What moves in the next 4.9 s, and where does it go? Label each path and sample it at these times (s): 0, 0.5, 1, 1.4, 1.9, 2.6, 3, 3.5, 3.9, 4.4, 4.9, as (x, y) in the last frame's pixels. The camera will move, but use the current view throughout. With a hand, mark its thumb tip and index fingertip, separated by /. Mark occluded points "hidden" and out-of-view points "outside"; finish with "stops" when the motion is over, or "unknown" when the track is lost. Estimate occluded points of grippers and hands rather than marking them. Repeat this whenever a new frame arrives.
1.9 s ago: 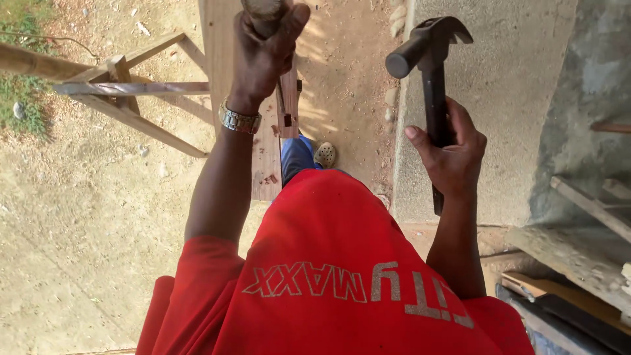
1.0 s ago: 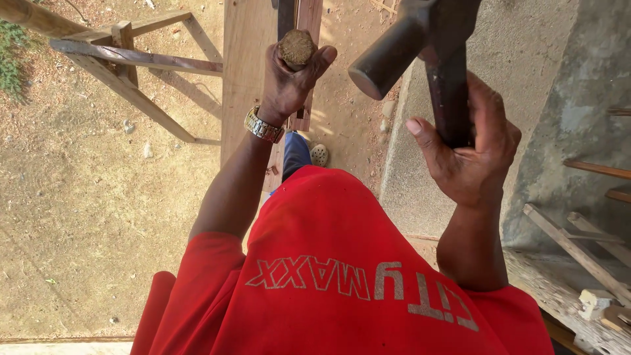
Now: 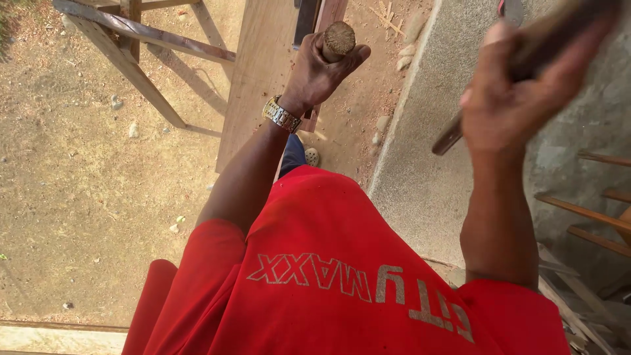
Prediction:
black claw hammer: (537, 54) (600, 92) (422, 40) (475, 24) (433, 94) (475, 106) (526, 98) (594, 75) (402, 76) (559, 51) (457, 83)
narrow chisel with round wooden handle: (332, 51) (328, 34) (323, 23) (330, 29) (310, 138) (342, 68) (348, 65) (347, 43) (346, 41) (344, 37) (346, 93)
left hand: (368, 54)/(355, 60) (363, 37)/(344, 51) (353, 37)/(340, 33) (362, 32)/(348, 45) (340, 133)/(318, 130) (375, 75)/(358, 81) (379, 69)/(362, 74) (376, 48)/(361, 56) (370, 53)/(355, 47) (373, 43)/(357, 54) (375, 117)/(357, 113)
right hand: (487, 41)/(540, 9) (544, 31)/outside (430, 68)/(430, 0) (465, 19)/(482, 0) (412, 116)/(438, 85) (441, 129)/(464, 134) (471, 94)/(525, 63) (538, 75)/(581, 62) (423, 102)/(444, 45) (514, 34)/(535, 30) (425, 105)/(458, 76)

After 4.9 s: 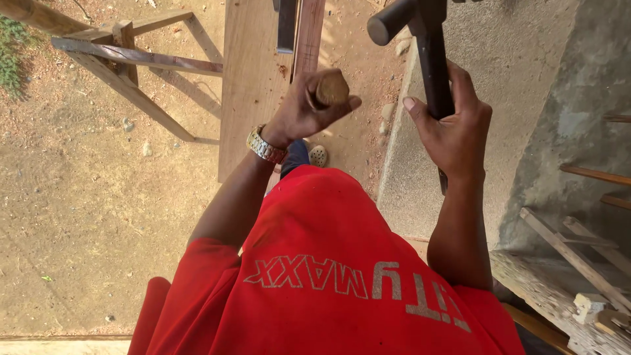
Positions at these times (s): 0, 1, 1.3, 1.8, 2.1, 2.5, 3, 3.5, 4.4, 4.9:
black claw hammer: (435, 74) (497, 89) (507, 73) (608, 130) (368, 101) (605, 110) (381, 109) (407, 135) (417, 138) (412, 118)
narrow chisel with round wooden handle: (326, 95) (326, 57) (323, 71) (310, 74) (306, 63) (309, 72) (311, 69) (303, 128) (276, 84) (281, 63)
left hand: (357, 116)/(339, 114) (358, 62)/(345, 67) (354, 76)/(343, 74) (339, 80)/(332, 75) (341, 80)/(333, 72) (337, 78)/(327, 73) (336, 81)/(330, 62) (327, 128)/(314, 127) (310, 82)/(302, 74) (318, 56)/(305, 66)
right hand: (406, 99)/(435, 67) (450, 113)/(483, 85) (434, 90)/(461, 61) outside (388, 110)/(398, 100) (512, 60)/(530, 61) (373, 131)/(385, 115) (391, 147)/(404, 140) (393, 151)/(406, 144) (390, 136)/(406, 127)

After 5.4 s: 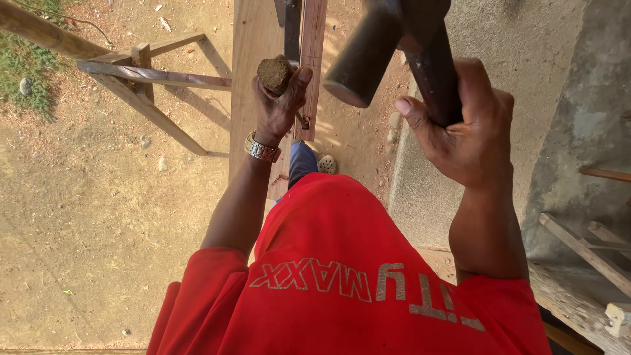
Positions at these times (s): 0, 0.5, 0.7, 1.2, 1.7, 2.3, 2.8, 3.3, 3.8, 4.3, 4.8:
black claw hammer: (437, 84) (337, 111) (363, 99) (374, 92) (361, 98) (371, 117) (405, 135) (405, 140) (433, 144) (391, 162) (412, 135)
narrow chisel with round wooden handle: (281, 87) hidden hidden hidden hidden (280, 56) (318, 178) (306, 146) (285, 77) (303, 76) (311, 87)
left hand: (310, 80)/(304, 81) (309, 103)/(307, 88) (313, 98)/(312, 81) (312, 103)/(301, 83) (309, 102)/(300, 83) (317, 62)/(302, 72) (342, 193)/(321, 191) (329, 195)/(347, 174) (320, 62)/(311, 53) (339, 71)/(328, 75) (346, 83)/(329, 93)
right hand: (397, 103)/(431, 82) (368, 127)/(360, 95) (367, 118)/(365, 64) (394, 98)/(389, 63) (382, 111)/(373, 75) (378, 134)/(383, 112) (405, 155)/(415, 133) (399, 151)/(410, 132) (409, 154)/(425, 138) (380, 178)/(394, 163) (395, 151)/(414, 128)

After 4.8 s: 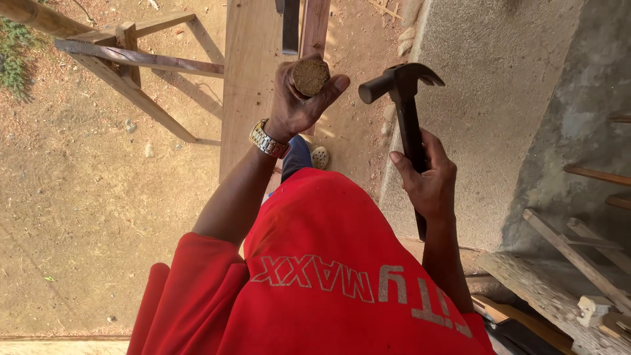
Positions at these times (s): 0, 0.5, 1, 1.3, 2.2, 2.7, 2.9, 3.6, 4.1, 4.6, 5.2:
black claw hammer: (411, 136) (396, 112) (573, 127) (368, 102) (406, 99) (413, 127) (430, 134) (442, 142) (453, 134) (410, 121) (533, 133)
narrow chisel with round wooden handle: (309, 82) (306, 87) (324, 65) (318, 92) (301, 170) (318, 39) (324, 39) (335, 52) (349, 70) (353, 74) (357, 78)
left hand: (346, 80)/(328, 89) (341, 94)/(328, 79) (355, 68)/(339, 68) (343, 69)/(328, 56) (333, 157)/(310, 160) outside/(343, 11) (357, 5)/(335, 29) (369, 59)/(364, 59) (380, 82)/(364, 80) (377, 97)/(372, 86) (382, 92)/(374, 86)
right hand: (394, 153)/(414, 129) (388, 133)/(414, 87) (523, 69)/(544, 66) (389, 113)/(405, 62) (401, 121)/(415, 69) (398, 146)/(423, 108) (412, 153)/(439, 118) (413, 154)/(448, 123) (420, 154)/(458, 121) (397, 141)/(430, 102) (469, 122)/(520, 100)

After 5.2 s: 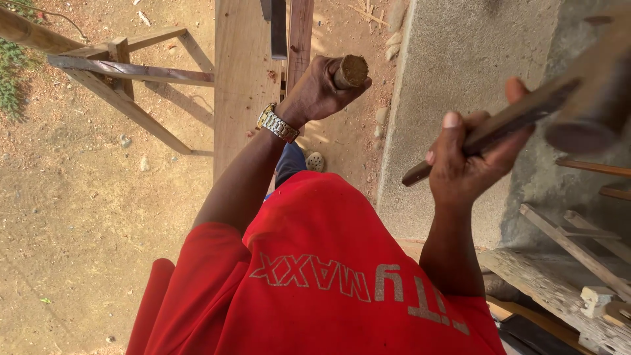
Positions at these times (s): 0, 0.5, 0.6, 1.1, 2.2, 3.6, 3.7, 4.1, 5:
black claw hammer: (513, 118) (517, 103) (568, 124) (397, 102) (388, 129) (326, 50) (333, 43) (342, 43) (343, 36)
narrow chisel with round wooden handle: (345, 77) (333, 66) (333, 66) (327, 62) (295, 79) (296, 96) (299, 94) (302, 93) (306, 82)
left hand: (369, 89)/(361, 84) (361, 78)/(345, 80) (361, 79)/(346, 81) (355, 84)/(346, 73) (320, 97)/(311, 93) (253, 137)/(239, 146) (269, 131)/(256, 135) (293, 136)/(283, 136) (312, 132)/(293, 126)
right hand: (453, 112)/(498, 88) (459, 108)/(526, 69) (511, 101)/(605, 69) (394, 126)/(410, 77) (371, 144)/(388, 130) (299, 73)/(309, 62) (303, 67)/(313, 56) (315, 59)/(323, 55) (317, 47)/(325, 41)

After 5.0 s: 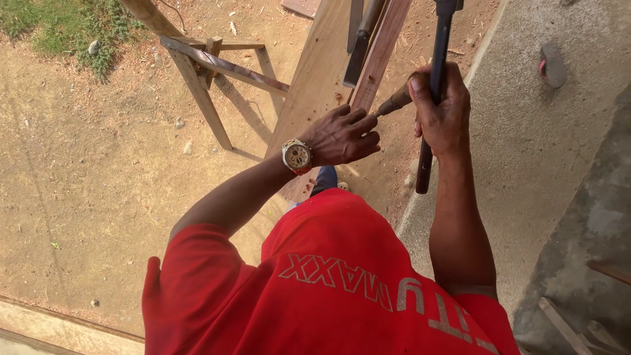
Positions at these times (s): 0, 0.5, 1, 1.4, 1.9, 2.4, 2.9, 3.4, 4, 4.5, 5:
black claw hammer: (438, 74) (427, 85) (467, 118) (480, 159) (486, 169) (485, 182) (478, 181) (479, 186) (478, 175) (545, 147) (451, 137)
narrow chisel with round wooden handle: (392, 103) (396, 102) (410, 55) (422, 71) (391, 84) (385, 81) (392, 75) (375, 65) (394, 80) (394, 87) (390, 116)
left hand: (378, 148)/(363, 138) (412, 122)/(417, 74) (437, 54)/(428, 33) (445, 72)/(438, 54) (435, 48)/(431, 55) (401, 27)/(390, 56) (428, 79)/(410, 83) (388, 12)/(377, 39) (425, 81)/(408, 91) (426, 89)/(406, 99) (411, 126)/(410, 108)
right hand: (414, 77)/(419, 75) (414, 95)/(418, 89) (453, 132)/(452, 118) (464, 171)/(470, 158) (470, 180)/(477, 166) (474, 188)/(480, 176) (466, 189)/(472, 178) (466, 195)/(472, 184) (465, 185)/(476, 171) (514, 158)/(553, 135) (450, 163)/(472, 118)

